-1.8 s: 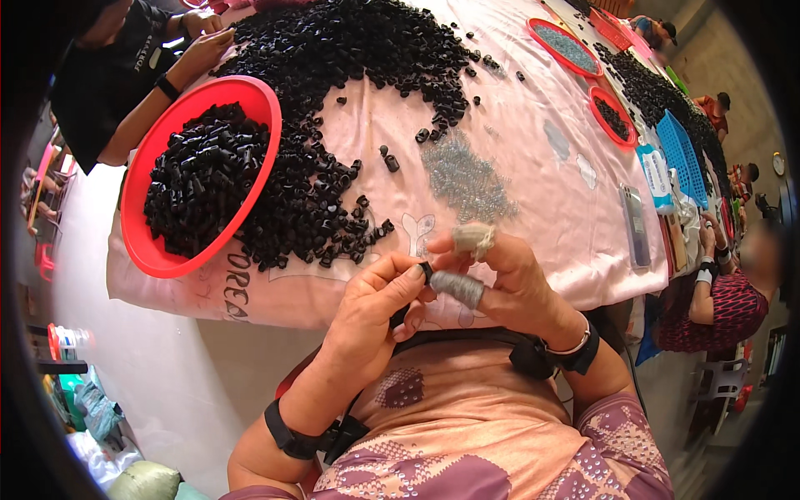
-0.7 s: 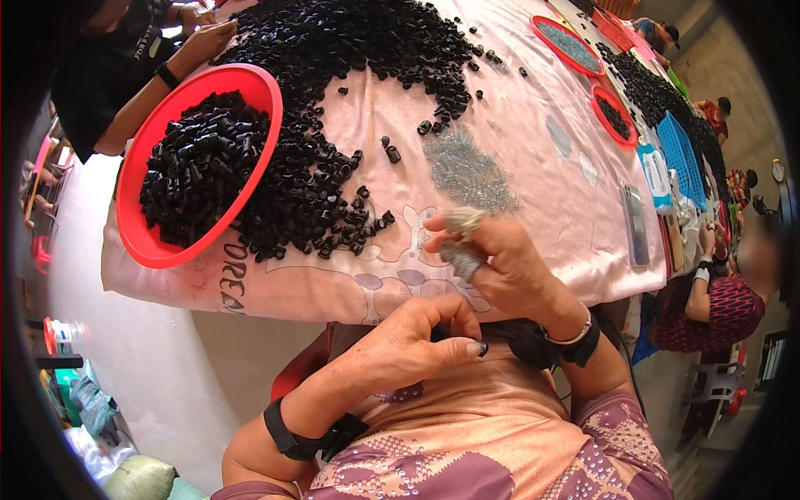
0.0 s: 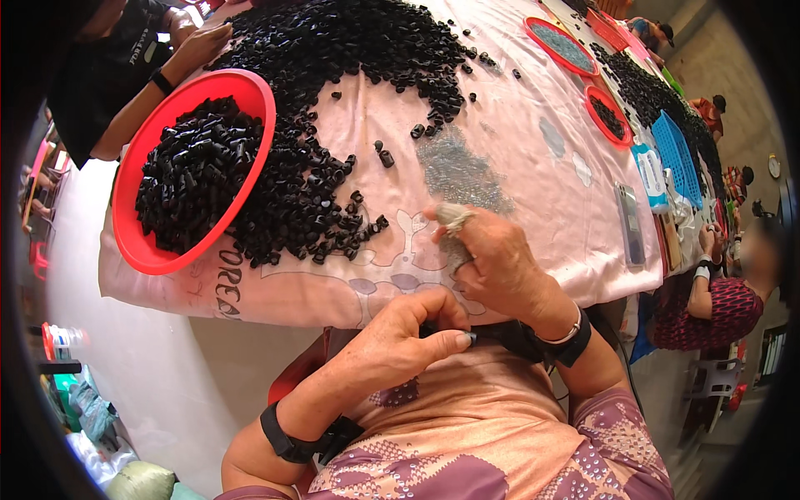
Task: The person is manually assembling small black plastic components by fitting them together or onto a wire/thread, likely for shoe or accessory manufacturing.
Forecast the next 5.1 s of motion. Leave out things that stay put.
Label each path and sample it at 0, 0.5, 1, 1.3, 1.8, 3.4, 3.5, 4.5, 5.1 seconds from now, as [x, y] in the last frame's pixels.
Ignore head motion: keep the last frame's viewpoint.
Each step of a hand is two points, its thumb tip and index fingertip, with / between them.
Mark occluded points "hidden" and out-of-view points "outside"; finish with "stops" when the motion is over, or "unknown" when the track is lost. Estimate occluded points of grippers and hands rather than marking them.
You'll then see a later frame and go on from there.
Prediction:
black plastic tube piece: [471, 339] [472, 342] [473, 341] [473, 340] [471, 338] [432, 276] [432, 276] [424, 271] [431, 275]
left hand: [470, 340]/[463, 334] [470, 343]/[462, 338] [471, 344]/[463, 338] [471, 342]/[462, 338] [470, 341]/[462, 336] [424, 275]/[428, 270] [424, 275]/[428, 271] [414, 268]/[422, 267] [423, 275]/[428, 273]
right hand: [458, 239]/[435, 210] [477, 229]/[458, 201] [464, 238]/[447, 209] [462, 250]/[442, 232] [461, 246]/[444, 231] [458, 276]/[455, 266] [458, 277]/[454, 266] [446, 281]/[436, 261] [447, 269]/[440, 245]

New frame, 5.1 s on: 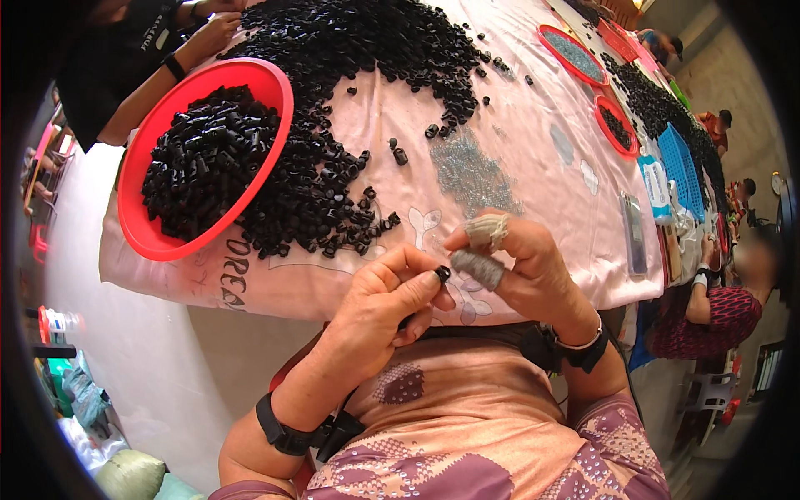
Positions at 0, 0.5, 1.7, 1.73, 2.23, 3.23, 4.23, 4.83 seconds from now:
black plastic tube piece: [441, 274] [466, 298] [443, 274] [443, 274] [441, 275] [444, 283] [448, 288] [450, 290]
small black plastic cap: [394, 219] hidden [457, 264] [456, 264] [448, 270] [450, 277] hidden [461, 280]
left hand: [434, 273]/[438, 272] [463, 298]/[463, 297] [433, 274]/[440, 269] [434, 275]/[441, 269] [437, 279]/[445, 270] [437, 280]/[445, 276] [446, 289]/[448, 291] [443, 279]/[447, 289]
right hand: [457, 268]/[451, 244] [424, 221]/[401, 205] [460, 280]/[456, 256] [460, 279]/[457, 255] [462, 276]/[455, 260] [439, 303]/[454, 264] [457, 310]/[468, 286] [442, 304]/[474, 283]

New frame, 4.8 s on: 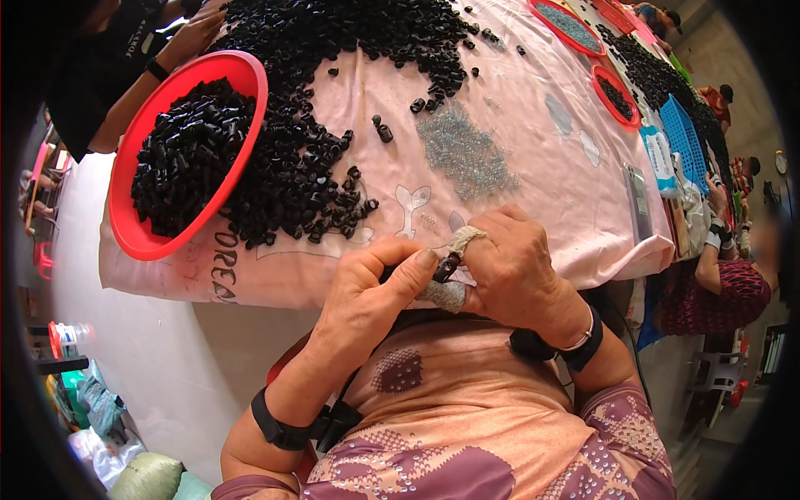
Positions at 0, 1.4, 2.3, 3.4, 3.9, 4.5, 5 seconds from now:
black plastic tube piece: [444, 270] [437, 276] [435, 293] [443, 293] [450, 291] hidden hidden
black plastic tube piece: [384, 132] [384, 132] [384, 132] [384, 132] [384, 132] [384, 132] [404, 181]
left hand: [433, 259]/[440, 269] [434, 265]/[440, 280] [435, 271]/[435, 276] [437, 274]/[429, 292] [446, 269]/[439, 288] [388, 238]/[413, 257] [411, 247]/[425, 253]
right hand: [436, 285]/[470, 262] [430, 293]/[456, 272] [430, 300]/[449, 255] [432, 304]/[455, 281] [436, 298]/[458, 276] [434, 174]/[441, 162] [401, 157]/[400, 146]

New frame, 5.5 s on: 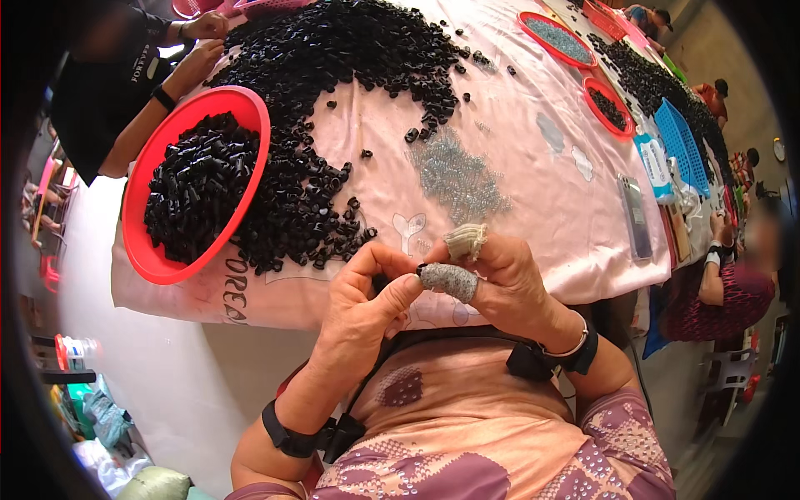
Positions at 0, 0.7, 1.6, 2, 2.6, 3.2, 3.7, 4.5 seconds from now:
black plastic tube piece: [421, 270] [394, 261] [403, 267] [382, 255] [393, 260] [420, 281] [422, 281] [415, 275]
left hand: [418, 278]/[412, 272] [396, 264]/[394, 261] [402, 270]/[399, 268] [381, 256]/[379, 254] [390, 261]/[388, 261] [424, 285]/[415, 281] [426, 285]/[415, 280] [417, 278]/[412, 276]
right hand: [433, 279]/[428, 265] [471, 232]/[469, 223] [435, 266]/[432, 253] [440, 254]/[434, 237] [438, 267]/[436, 254] [425, 262]/[421, 256] [426, 263]/[421, 257] [434, 278]/[418, 262]

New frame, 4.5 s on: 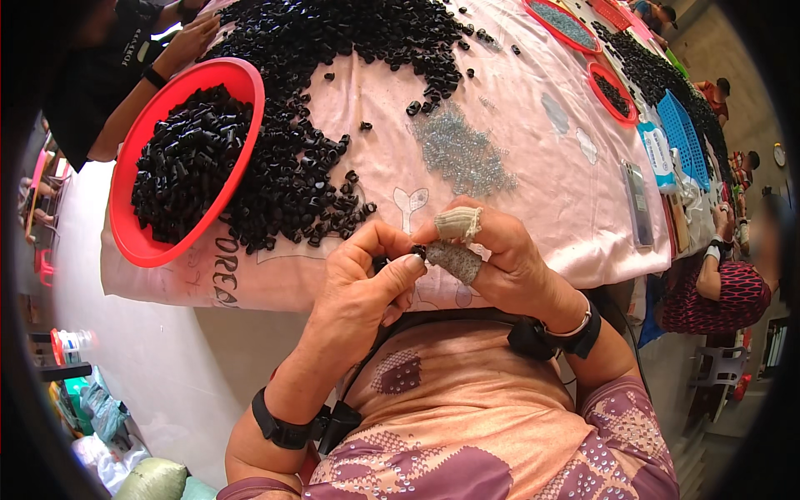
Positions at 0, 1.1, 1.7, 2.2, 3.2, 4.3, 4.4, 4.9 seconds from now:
black plastic tube piece: [418, 252] [388, 230] [447, 281] [469, 314] [478, 321] [428, 257] stops
small black plastic cap: [370, 207] [370, 207] [370, 207] [370, 207] hidden [434, 244] [433, 244] [433, 252]
left hand: [420, 256]/[414, 254] [383, 231]/[392, 229] [449, 285]/[449, 278] [470, 318]/[469, 308] [480, 332]/[473, 324] [427, 263]/[429, 259] stops
right hand: [437, 256]/[421, 238] [507, 215]/[502, 197] [488, 258]/[483, 248] [422, 220]/[412, 196] [413, 217]/[398, 202] [446, 260]/[436, 232] [446, 260]/[436, 232] [452, 263]/[439, 240]

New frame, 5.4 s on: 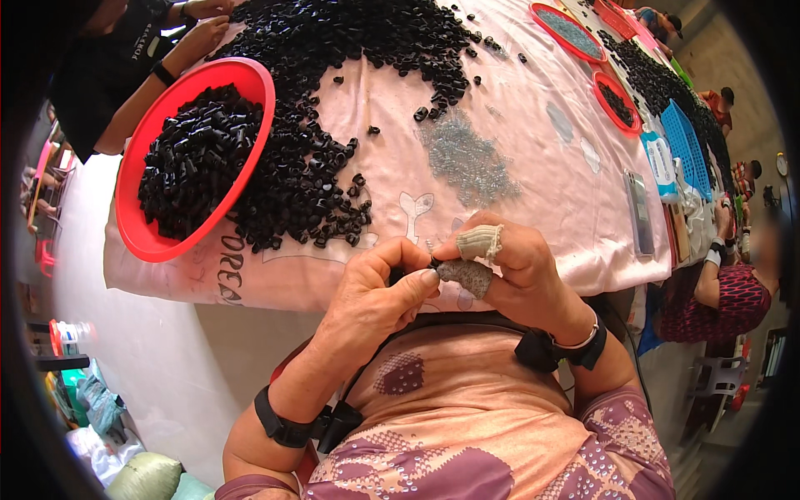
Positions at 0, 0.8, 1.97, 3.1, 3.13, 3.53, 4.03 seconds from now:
black plastic tube piece: [434, 265] [438, 264] [445, 275] [438, 286] [437, 285] [446, 289] hidden
small black plastic cap: [438, 261] [442, 260] [446, 264] [444, 274] [443, 273] [450, 279] hidden
left hand: [436, 271]/[436, 274] [434, 268]/[441, 265] [439, 271]/[442, 291] [435, 262]/[435, 278] [428, 256]/[433, 277] [413, 237]/[433, 279] [392, 230]/[406, 267]
right hand: [452, 274]/[442, 252] [439, 293]/[451, 244] [454, 286]/[465, 271] [432, 297]/[462, 273] [431, 298]/[461, 274] [434, 303]/[473, 286] [426, 317]/[455, 289]

